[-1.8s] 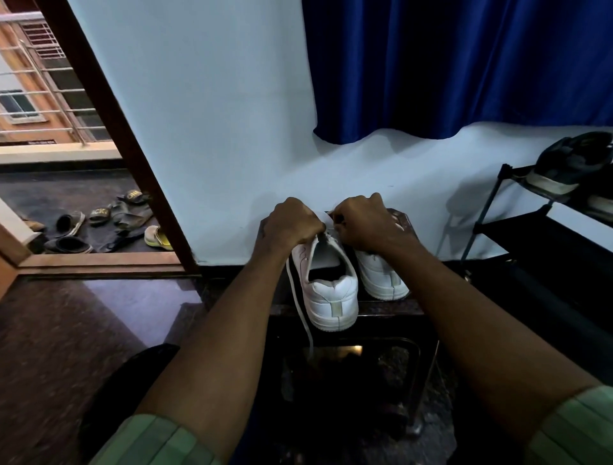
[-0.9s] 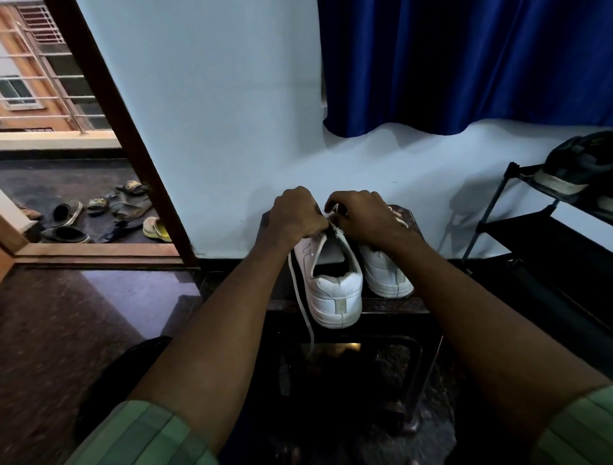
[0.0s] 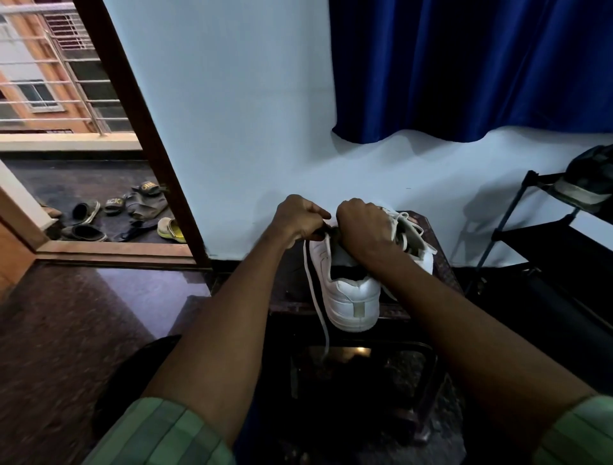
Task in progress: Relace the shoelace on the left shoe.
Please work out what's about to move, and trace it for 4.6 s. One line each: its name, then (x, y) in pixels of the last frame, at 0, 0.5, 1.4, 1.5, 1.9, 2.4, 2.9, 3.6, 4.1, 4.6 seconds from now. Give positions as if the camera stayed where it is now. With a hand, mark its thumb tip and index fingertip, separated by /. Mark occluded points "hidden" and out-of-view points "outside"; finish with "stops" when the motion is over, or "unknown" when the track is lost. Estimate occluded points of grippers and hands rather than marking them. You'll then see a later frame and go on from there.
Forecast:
white shoelace: (307, 264) (307, 263) (307, 266) (307, 266) (306, 264) (306, 249) (306, 255) (311, 229) (341, 209) (333, 199)
left hand: (324, 231)/(329, 222) (318, 231)/(321, 222) (318, 236)/(318, 232) (317, 237)/(318, 232) (320, 231)/(322, 228) (303, 210)/(309, 213) (323, 218)/(309, 235) (314, 186)/(309, 211) (321, 190)/(315, 214) (319, 209)/(313, 220)
right hand: (345, 221)/(346, 216) (333, 228)/(326, 223) (345, 230)/(339, 224) (344, 229)/(341, 221) (342, 232)/(351, 225) (350, 226)/(342, 217) (347, 227)/(343, 221) (346, 231)/(347, 224) (339, 172)/(336, 199) (332, 163)/(324, 153)

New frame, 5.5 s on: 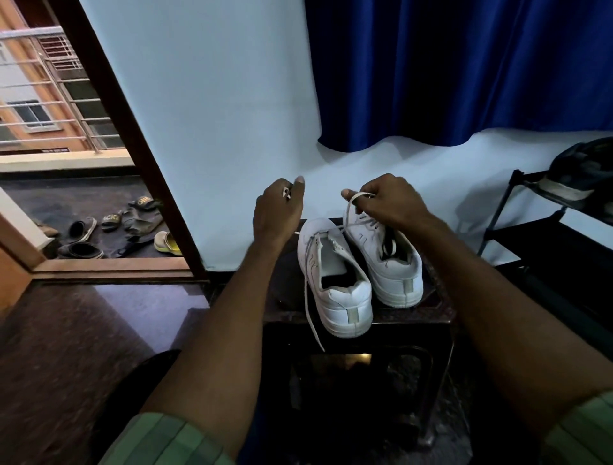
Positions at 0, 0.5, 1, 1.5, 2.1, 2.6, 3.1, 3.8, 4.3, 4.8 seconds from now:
white shoelace: (321, 233) (317, 232) (311, 228) (305, 229) (314, 218) (309, 215) (313, 209) (315, 214) (318, 221) (324, 218)
left hand: (297, 179)/(288, 207) (305, 183)/(294, 207) (312, 192)/(305, 214) (312, 205)/(310, 219) (321, 185)/(335, 215) (304, 187)/(302, 206) (298, 189)/(288, 205) (307, 196)/(301, 211) (315, 197)/(310, 213) (310, 206)/(307, 219)
right hand: (344, 192)/(364, 214) (356, 228)/(352, 225) (322, 234)/(321, 229) (332, 225)/(327, 224) (329, 186)/(326, 176) (320, 218)/(322, 219) (346, 218)/(344, 207) (359, 219)/(356, 203) (319, 230)/(328, 228) (355, 216)/(347, 209)

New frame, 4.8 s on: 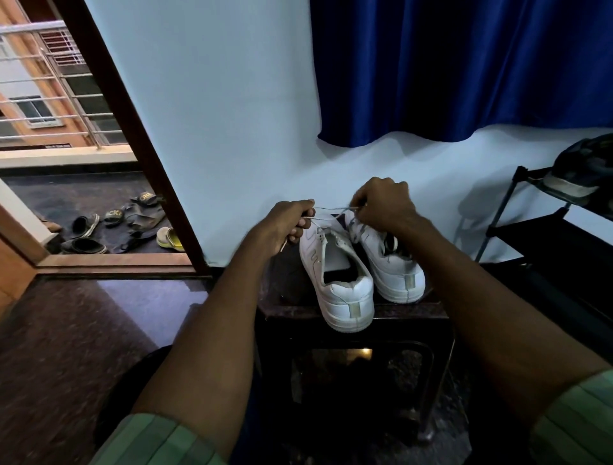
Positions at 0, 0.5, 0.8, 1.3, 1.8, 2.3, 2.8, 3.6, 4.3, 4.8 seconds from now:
white shoelace: (326, 214) (331, 217) (331, 214) (331, 218) (334, 216) (341, 216) (340, 211) (338, 206) (335, 211) (331, 209)
left hand: (312, 202)/(309, 214) (318, 198)/(319, 219) (314, 203)/(317, 217) (322, 202)/(323, 202) (316, 187)/(312, 177) (326, 192)/(325, 186) (327, 188)/(327, 186) (333, 181)/(338, 195) (330, 180)/(340, 199) (328, 176)/(338, 199)
right hand: (357, 212)/(349, 205) (329, 202)/(333, 215) (339, 196)/(336, 204) (324, 191)/(324, 211) (328, 194)/(328, 203) (333, 191)/(333, 193) (336, 196)/(332, 197) (362, 173)/(360, 170) (336, 172)/(346, 202) (330, 181)/(341, 209)

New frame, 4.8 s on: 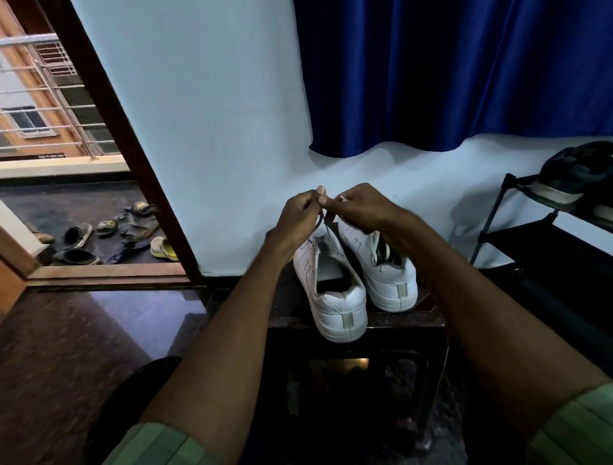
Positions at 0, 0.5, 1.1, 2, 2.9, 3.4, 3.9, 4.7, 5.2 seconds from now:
white shoelace: (324, 219) (321, 216) (320, 213) (337, 207) (322, 220) stops
left hand: (320, 186)/(330, 209) (347, 262)/(325, 233) (344, 258)/(324, 241) (340, 213)/(326, 212) (318, 209)/(326, 209) (325, 217)/(326, 216) (301, 222)/(306, 222) (317, 222)/(319, 217) (317, 226)/(316, 223)
right hand: (322, 191)/(333, 219) (318, 181)/(319, 208) (320, 182)/(313, 203) (349, 178)/(350, 201) (322, 210)/(326, 220) (330, 214)/(326, 224) (332, 216)/(326, 225) (329, 221)/(328, 225) (328, 228)/(330, 227)

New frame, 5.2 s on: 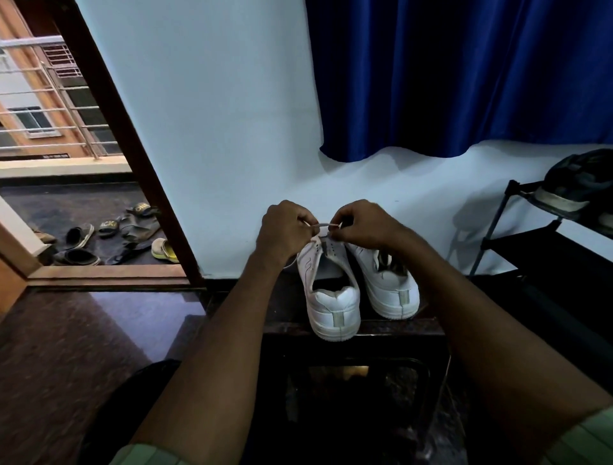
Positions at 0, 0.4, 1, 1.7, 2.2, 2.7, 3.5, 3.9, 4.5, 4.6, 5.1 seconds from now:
white shoelace: (322, 228) (328, 236) (332, 239) (336, 239) (332, 239) (327, 229) (328, 227) (335, 225) (332, 229) (332, 231) (338, 233)
left hand: (318, 231)/(318, 228) (321, 238)/(325, 237) (323, 241)/(325, 243) (327, 241)/(331, 241) (327, 238)/(313, 250) (315, 207)/(326, 204) (310, 198)/(323, 196) (312, 199)/(325, 199) (315, 201)/(330, 202) (317, 205)/(333, 205) (315, 222)/(334, 216)
right hand: (330, 233)/(331, 232) (334, 242)/(346, 248) (355, 248)/(357, 244) (352, 244)/(351, 242) (352, 237)/(348, 243) (349, 239)/(352, 243) (339, 215)/(347, 223) (353, 182)/(349, 207) (349, 196)/(356, 210) (343, 219)/(354, 218) (342, 199)/(355, 214)

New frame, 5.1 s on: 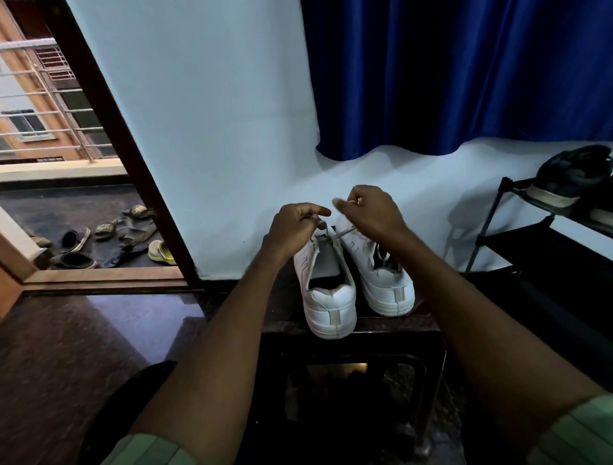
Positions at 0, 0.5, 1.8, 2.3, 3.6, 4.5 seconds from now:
white shoelace: (333, 232) (335, 232) (332, 223) (333, 223) (325, 216) (317, 235)
left hand: (311, 221)/(330, 215) (310, 221)/(329, 214) (324, 213)/(332, 213) (338, 209)/(342, 212) (317, 197)/(322, 216) (305, 245)/(300, 247)
right hand: (337, 199)/(350, 212) (362, 218)/(372, 222) (340, 180)/(340, 200) (330, 205)/(325, 200) (328, 207)/(329, 208) (320, 232)/(321, 229)

